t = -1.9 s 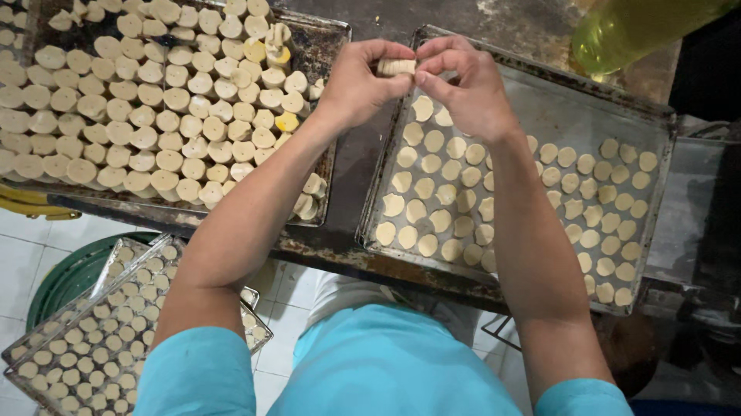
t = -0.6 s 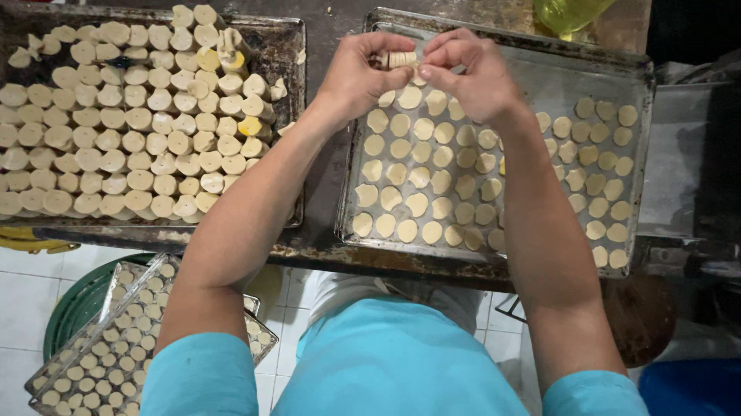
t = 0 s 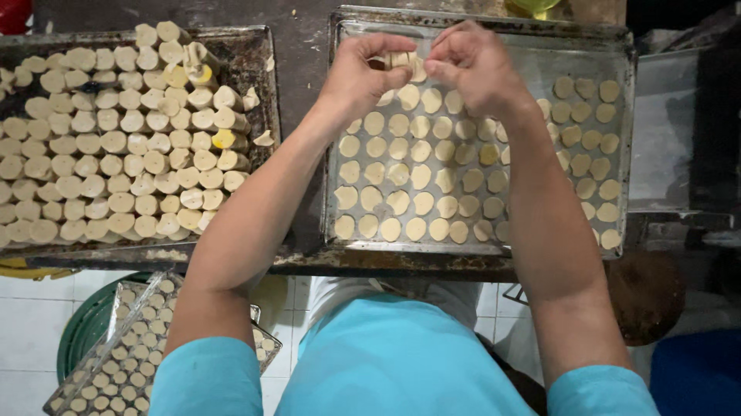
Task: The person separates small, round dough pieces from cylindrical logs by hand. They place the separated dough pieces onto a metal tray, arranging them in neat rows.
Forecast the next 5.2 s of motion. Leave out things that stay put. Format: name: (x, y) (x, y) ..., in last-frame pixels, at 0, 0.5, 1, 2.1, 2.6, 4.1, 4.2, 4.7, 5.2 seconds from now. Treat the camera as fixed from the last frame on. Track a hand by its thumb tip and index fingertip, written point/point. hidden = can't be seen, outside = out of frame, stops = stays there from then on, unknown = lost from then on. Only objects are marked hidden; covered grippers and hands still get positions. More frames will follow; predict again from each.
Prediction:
sliced dough log: (401, 61) (417, 59) (436, 62) (492, 67) (514, 67) (406, 42) (390, 39) (350, 34) (348, 29)
left hand: (408, 75)/(413, 49) (426, 71)/(428, 49) (445, 73)/(451, 45) (504, 78)/(517, 49) (517, 75)/(522, 52) (411, 53)/(413, 31) (395, 49)/(397, 28) (350, 44)/(350, 23) (354, 34)/(354, 17)
right hand: (425, 70)/(429, 68) (441, 75)/(452, 74) (459, 73)/(464, 72) (527, 79)/(542, 69) (532, 74)/(538, 73) (425, 50)/(431, 47) (408, 45)/(413, 43) (367, 26)/(379, 23) (372, 34)/(383, 33)

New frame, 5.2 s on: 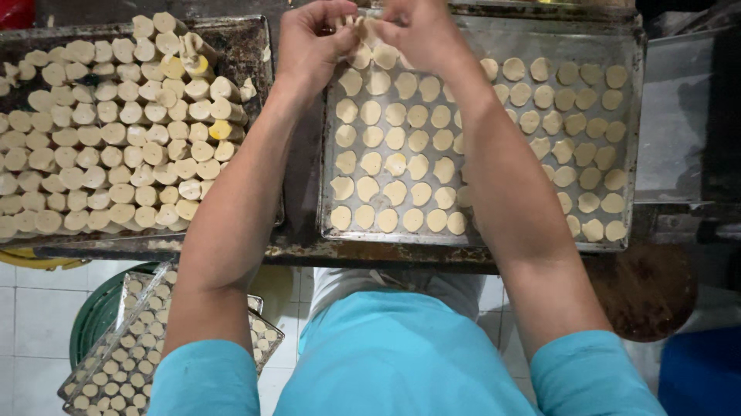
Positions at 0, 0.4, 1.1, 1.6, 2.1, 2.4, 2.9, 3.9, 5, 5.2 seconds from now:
sliced dough log: (351, 23) (376, 13) (408, 21) (431, 12) (432, 15) (422, 13) hidden hidden hidden hidden
left hand: (357, 28)/(357, 10) (386, 17)/(378, 10) (405, 16)/(408, 20) (428, 10)/(430, 11) (431, 8)/(436, 12) (416, 7)/outside (428, 32)/(429, 32) outside (324, 20)/(315, 25) (241, 40)/(237, 48)
right hand: (376, 27)/(387, 26) (409, 23)/(419, 21) (423, 19)/(427, 21) (447, 13)/(455, 26) (445, 13)/(451, 26) (470, 26)/(474, 24) outside outside/(445, 2) outside (454, 29)/(453, 18)

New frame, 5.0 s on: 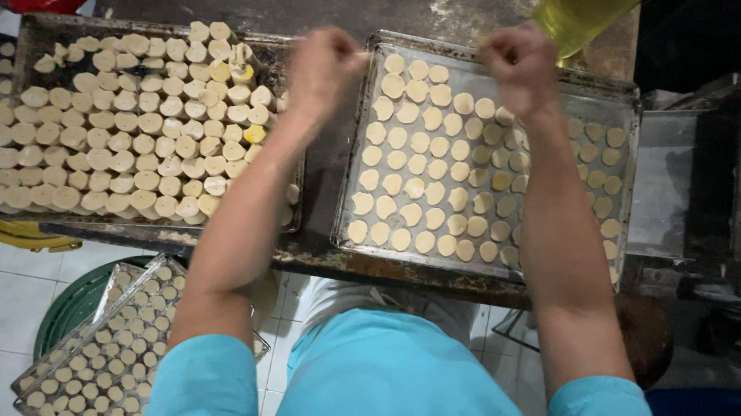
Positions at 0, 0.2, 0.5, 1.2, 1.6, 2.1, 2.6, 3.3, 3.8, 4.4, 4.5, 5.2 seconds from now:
sliced dough log: hidden hidden (337, 58) (413, 79) (418, 65) (424, 45) (450, 59) (472, 66) (457, 51) hidden hidden hidden
left hand: (357, 55)/(348, 58) (276, 60)/(271, 67) (327, 67)/(329, 21) (411, 87)/(408, 88) (400, 73)/(405, 70) (420, 49)/(425, 51) (443, 53)/(442, 58) (468, 57)/(462, 67) (461, 56)/(452, 60) (471, 76)/(477, 73) (437, 58)/(444, 49) (270, 2)/(258, 5)
right hand: (481, 55)/(481, 52) (471, 81)/(471, 72) (467, 76)/(471, 71) (428, 78)/(424, 76) (433, 68)/(432, 59) (435, 48)/(441, 41) (463, 62)/(466, 65) (485, 63)/(480, 63) (490, 79)/(504, 83) (518, 93)/(533, 87) (515, 91)/(531, 89) (512, 101)/(520, 93)

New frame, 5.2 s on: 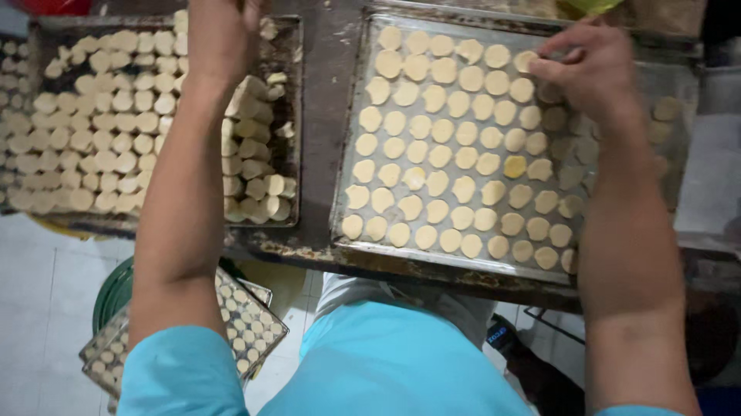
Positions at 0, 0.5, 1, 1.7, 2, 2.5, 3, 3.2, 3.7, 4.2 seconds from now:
sliced dough log: hidden (530, 20) (534, 21) (572, 32) (585, 36) (621, 44) (609, 24) (619, 42) (642, 44) (587, 36)
left hand: outside (533, 37)/outside (545, 34)/(554, 6) (582, 50)/(590, 21) (593, 49)/(603, 22) (619, 44)/(616, 47) (615, 32)/(609, 38) (632, 54)/(630, 39) (641, 62)/(658, 32) (594, 55)/(612, 16)
right hand: (536, 67)/(546, 57) (549, 41)/(557, 31) (566, 33)/(565, 34) (617, 52)/(628, 52) (614, 52)/(617, 46) (637, 51)/(641, 58) (654, 47)/(669, 71) (681, 51)/(684, 69) (671, 52)/(682, 46) (705, 73)/(722, 72)

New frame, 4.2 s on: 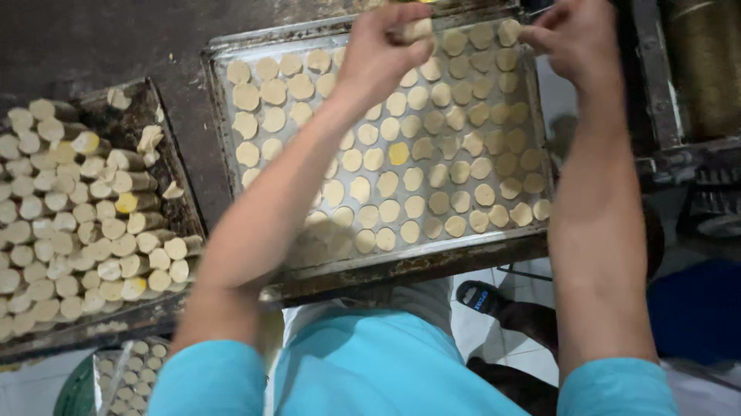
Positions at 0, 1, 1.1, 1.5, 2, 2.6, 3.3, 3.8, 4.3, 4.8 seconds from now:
silver metal tray of dough rounds: (382, 144) outside outside outside outside outside stops
sliced dough log: (417, 29) (55, 358) outside outside outside (168, 358) (208, 331) (221, 326) (219, 336) (224, 331)
left hand: (429, 43)/(430, 9) (75, 333)/(27, 335) outside outside outside (178, 362)/(164, 342) (211, 340)/(205, 317) (223, 335)/(217, 310) (224, 335)/(226, 327) (235, 325)/(237, 315)

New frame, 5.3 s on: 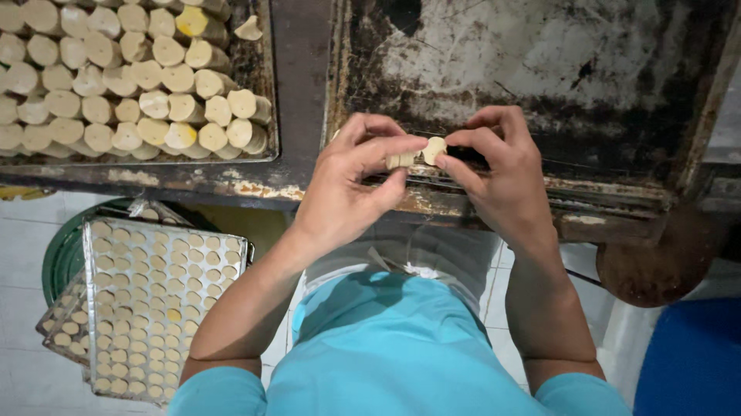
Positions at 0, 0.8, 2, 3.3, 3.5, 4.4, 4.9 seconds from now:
sliced dough log: (401, 159) (438, 160) (457, 151) (496, 148) (539, 165) (584, 168) (629, 177)
left hand: (406, 174)/(419, 142) (440, 174)/(448, 147) (454, 169)/(467, 138) (494, 156)/(485, 153) (524, 178)/(524, 172) (567, 177)/(572, 172) (614, 182)/(619, 173)
right hand: (436, 164)/(452, 140) (467, 169)/(480, 160) (508, 162)/(524, 144) (550, 162)/(563, 160) (548, 183)/(556, 171) (609, 185)/(620, 180) (622, 201)/(638, 187)

